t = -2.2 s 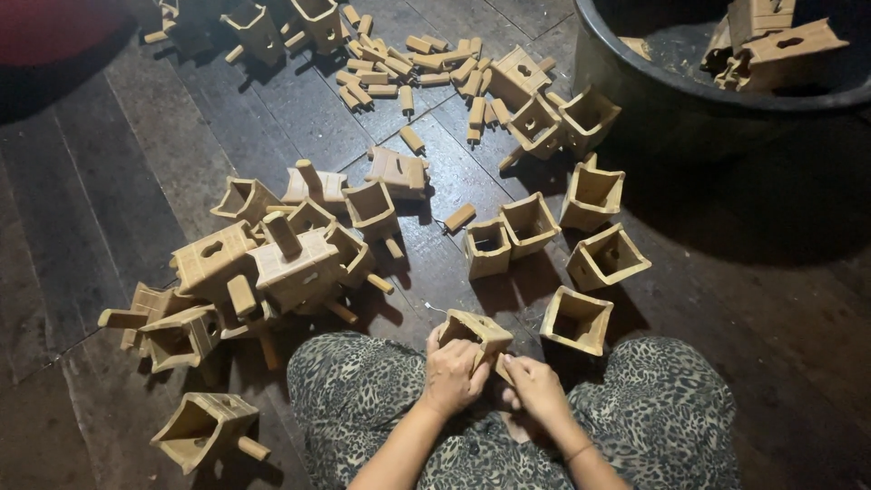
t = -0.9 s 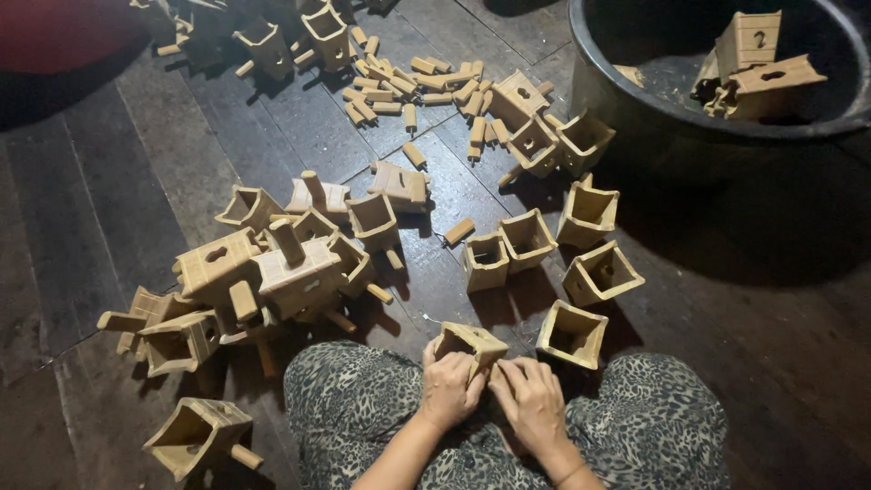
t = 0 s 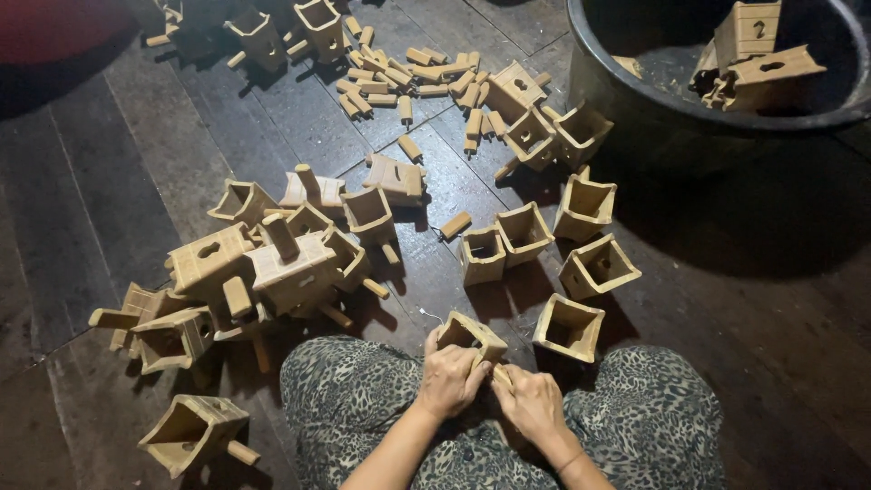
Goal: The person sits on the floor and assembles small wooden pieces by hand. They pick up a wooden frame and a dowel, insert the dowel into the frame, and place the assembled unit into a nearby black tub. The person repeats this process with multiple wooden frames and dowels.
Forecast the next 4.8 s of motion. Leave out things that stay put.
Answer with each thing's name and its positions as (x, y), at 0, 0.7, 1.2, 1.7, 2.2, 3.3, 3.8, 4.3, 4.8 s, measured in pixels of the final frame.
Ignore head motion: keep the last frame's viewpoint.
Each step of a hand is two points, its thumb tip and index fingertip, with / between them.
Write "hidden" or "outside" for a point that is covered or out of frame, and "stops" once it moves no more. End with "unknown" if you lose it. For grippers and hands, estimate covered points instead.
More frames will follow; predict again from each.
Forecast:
hollow wooden frame with keyhole cutout: (472, 338) (496, 384) (502, 388) (498, 410) (491, 378) (486, 377) (491, 401) (500, 422) (494, 401)
wooden dowel with screw tip: (502, 377) (512, 350) (521, 355) (515, 374) (512, 348) (514, 341) (516, 361) (528, 378) (517, 369)
left hand: (488, 361)/(477, 366) (492, 388)/(485, 379) (504, 405)/(493, 388) (500, 411)/(489, 399) (486, 382)/(476, 377) (485, 376)/(474, 373) (493, 387)/(482, 381) (494, 406)/(487, 396) (494, 417)/(480, 382)
right hand: (496, 382)/(504, 369) (557, 322)/(534, 319) (529, 319)/(510, 326) (515, 340)/(507, 339) (500, 353)/(508, 320) (498, 342)/(511, 321) (502, 367)/(501, 332) (513, 396)/(496, 366) (511, 341)/(504, 336)

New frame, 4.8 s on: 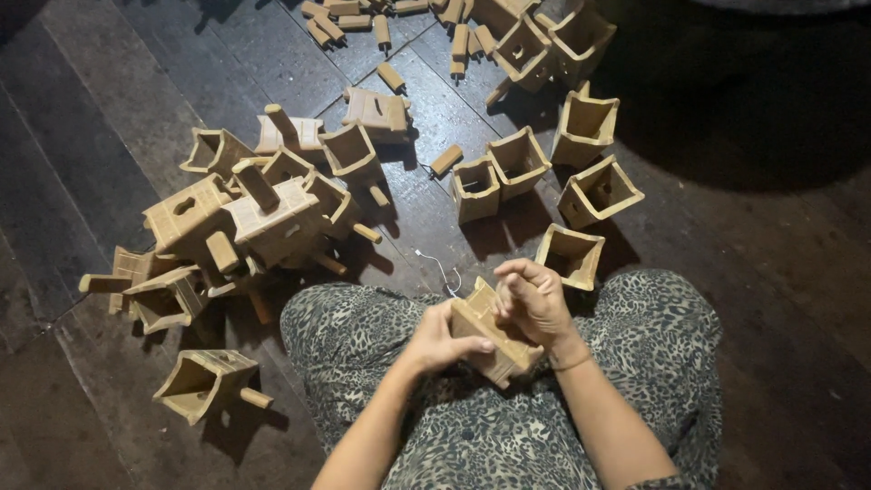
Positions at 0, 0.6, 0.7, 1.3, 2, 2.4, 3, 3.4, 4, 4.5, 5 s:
hollow wooden frame with keyhole cutout: (493, 336) (497, 329) (499, 327) (500, 313) (248, 285) (211, 354) (198, 329) (206, 328) stops
wooden dowel with screw tip: (513, 305) (513, 310) (514, 309) (517, 293) (193, 249) (167, 314) hidden hidden hidden hidden hidden
wooden dowel with screw tip: (446, 159) (446, 159) (446, 159) (446, 159) (446, 159) (446, 159) (446, 159) (446, 159) (451, 162) (454, 173) (522, 259)
left hand: (492, 351)/(477, 319) (508, 342)/(477, 311) (507, 340)/(475, 309) (520, 327)/(481, 317) (193, 306)/(190, 317) (156, 352)/(157, 370) (250, 274)/(234, 278) (419, 211)/(419, 204) (453, 174)/(443, 159) (456, 183)/(464, 172) (503, 275)/(506, 231)
right hand: (507, 278)/(499, 273) (536, 251)/(526, 269) (539, 246)/(530, 264) (538, 238)/(540, 254) (527, 249)/(519, 243) (513, 256)/(510, 249) (503, 260)/(498, 254) (533, 256)/(529, 248) (543, 247)/(537, 241) (539, 246)/(543, 225) (540, 252)/(542, 245)

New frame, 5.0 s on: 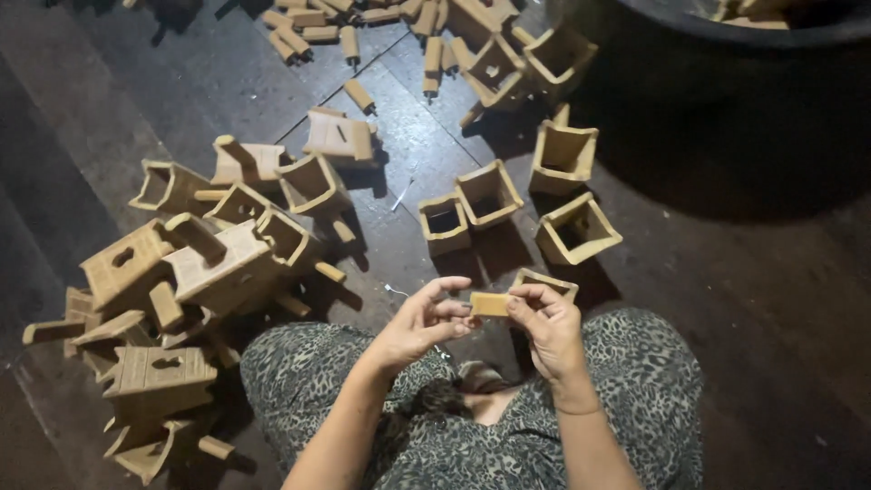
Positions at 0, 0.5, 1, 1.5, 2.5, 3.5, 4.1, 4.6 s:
hollow wooden frame with keyhole cutout: (544, 287) (531, 293) (458, 318) (432, 313) (416, 298) (410, 298) (418, 300) (420, 297)
wooden dowel with screw tip: (491, 305) (557, 283) (573, 282) (491, 301) (466, 296) (442, 317) (445, 329) (446, 332)
left hand: (466, 332)/(471, 281) (545, 359)/(547, 327) (438, 310)/(435, 304) (429, 348)/(418, 312) (382, 289)/(396, 286) (405, 304)/(409, 308) (426, 320)/(421, 313) (429, 316)/(424, 305)
right hand: (509, 300)/(513, 290) (568, 292)/(569, 272) (573, 293)/(577, 270) (474, 312)/(487, 287) (459, 307)/(458, 295) (436, 329)/(437, 313) (440, 327)/(449, 346) (436, 349)/(445, 319)

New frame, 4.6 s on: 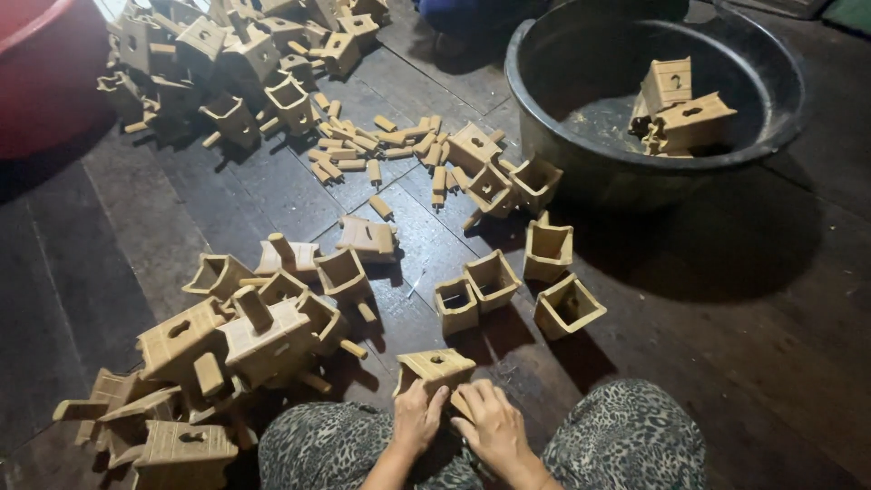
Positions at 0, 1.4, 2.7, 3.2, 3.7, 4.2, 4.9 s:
wooden dowel with screw tip: (460, 403) (469, 406) (476, 414) (474, 417) (476, 422) (477, 421) (478, 407)
left hand: (443, 389)/(438, 380) (459, 402)/(450, 399) (459, 400)/(446, 405) (456, 397)/(445, 401) (464, 405)/(450, 407) (457, 401)/(451, 398) (457, 393)/(444, 397)
right hand: (452, 419)/(460, 388) (468, 409)/(473, 403) (472, 421)/(476, 398) (471, 407)/(470, 412) (471, 414)/(478, 407) (476, 409)/(469, 428) (471, 416)/(478, 396)

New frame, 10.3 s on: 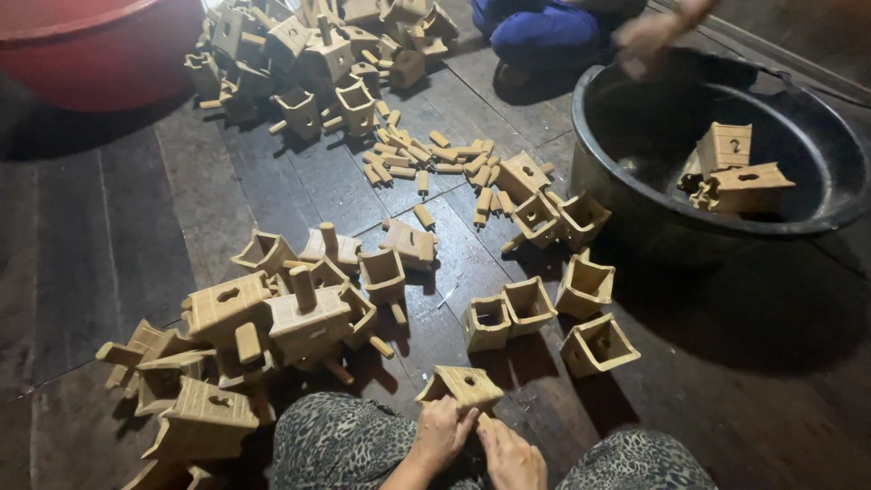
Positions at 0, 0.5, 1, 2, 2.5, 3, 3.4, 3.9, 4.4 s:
left hand: (477, 411)/(463, 413) (479, 414)/(461, 420) (477, 409)/(461, 415) (479, 410)/(460, 418) (481, 413)/(464, 419) (478, 408)/(460, 415) (472, 404)/(456, 412) (468, 403)/(454, 412) (454, 398)/(448, 415)
right hand: (485, 425)/(485, 425) (489, 428)/(491, 433) (493, 419)/(485, 441) (480, 436)/(493, 419) (494, 422)/(490, 429) (492, 420)/(482, 433) (482, 439)/(491, 412) (479, 431)/(488, 417) (475, 433)/(491, 407)

